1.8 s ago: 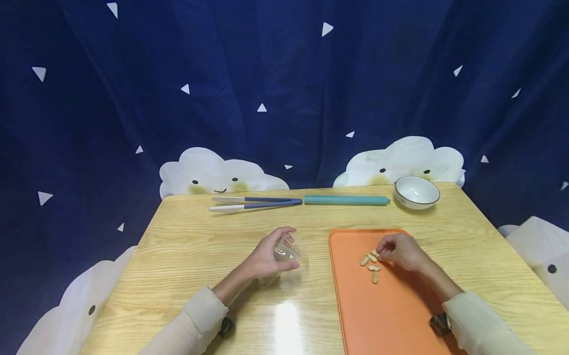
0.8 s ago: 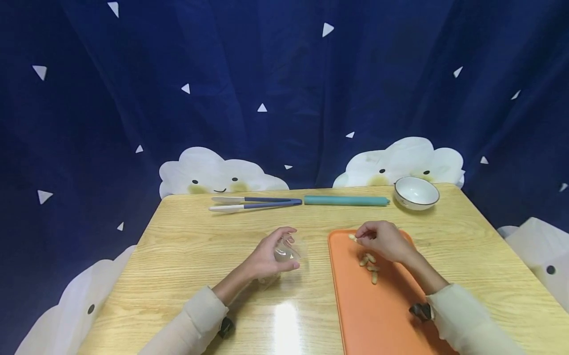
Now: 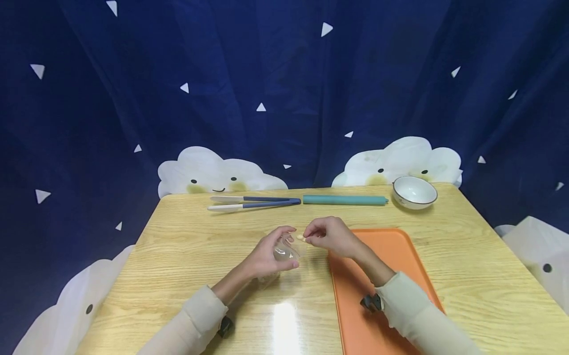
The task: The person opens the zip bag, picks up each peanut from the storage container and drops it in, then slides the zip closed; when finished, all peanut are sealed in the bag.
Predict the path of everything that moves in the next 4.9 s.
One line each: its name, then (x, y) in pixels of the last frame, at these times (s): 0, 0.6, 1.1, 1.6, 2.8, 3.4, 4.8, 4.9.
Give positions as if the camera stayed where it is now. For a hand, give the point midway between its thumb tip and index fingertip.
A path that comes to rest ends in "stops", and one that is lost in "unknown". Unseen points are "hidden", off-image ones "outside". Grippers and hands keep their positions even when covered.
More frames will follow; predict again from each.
peanut in shell: (370, 257) (370, 257) (370, 257) (370, 257) (368, 250) (346, 234) hidden hidden
right hand: (308, 240) (305, 242) (332, 239) (361, 244) (371, 250) (348, 236) (313, 242) (320, 243)

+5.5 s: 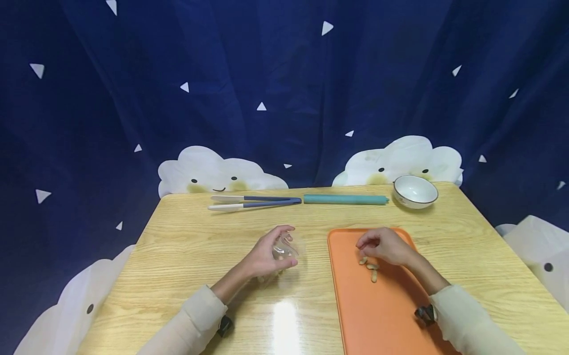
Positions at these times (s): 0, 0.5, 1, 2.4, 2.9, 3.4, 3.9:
peanut in shell: (363, 260) (363, 260) (359, 257) (349, 249) (321, 232) (291, 238) hidden
right hand: (361, 249) (367, 257) (366, 256) (353, 250) (324, 233) (296, 240) (303, 238)

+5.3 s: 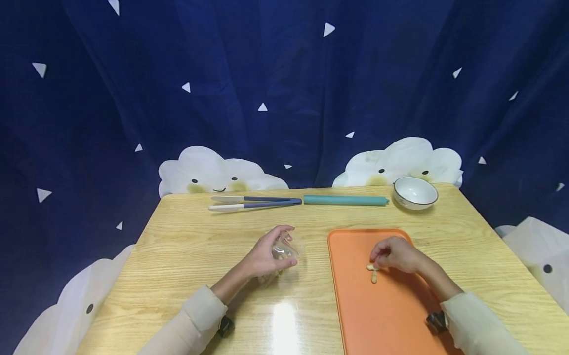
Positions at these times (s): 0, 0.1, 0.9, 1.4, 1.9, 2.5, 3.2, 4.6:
peanut in shell: (372, 267) (372, 267) (367, 257) (346, 242) (314, 231) (287, 239) hidden hidden
right hand: (375, 262) (375, 263) (371, 256) (351, 241) (319, 232) (293, 238) (317, 237) (374, 275)

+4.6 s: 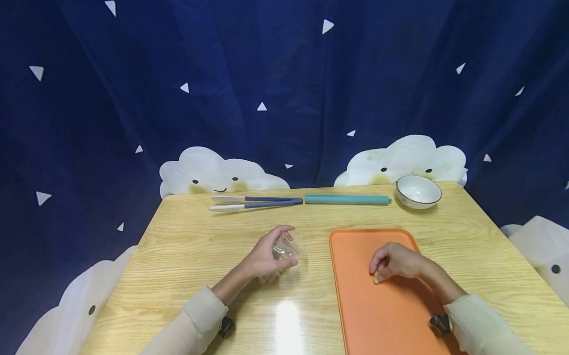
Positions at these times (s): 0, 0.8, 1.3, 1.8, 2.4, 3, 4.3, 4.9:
clear zip bag: hidden (284, 258) (285, 258) (284, 258) (285, 258) (285, 258) (293, 266) (294, 264)
peanut in shell: (376, 279) (374, 278) (365, 266) (325, 240) (291, 241) hidden hidden hidden
right hand: (376, 276) (374, 276) (368, 265) (330, 240) (297, 241) (297, 242) (313, 241) (311, 239)

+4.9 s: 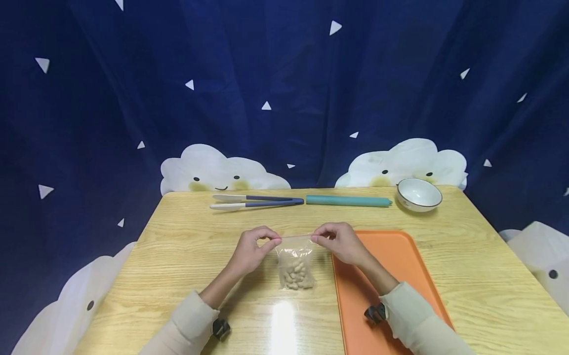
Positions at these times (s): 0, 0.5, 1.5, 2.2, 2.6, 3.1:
left hand: (284, 241) (288, 239) (297, 242) (296, 245) (285, 246) (285, 255)
right hand: (313, 239) (310, 241) (301, 243) (303, 245) (318, 244) (328, 255)

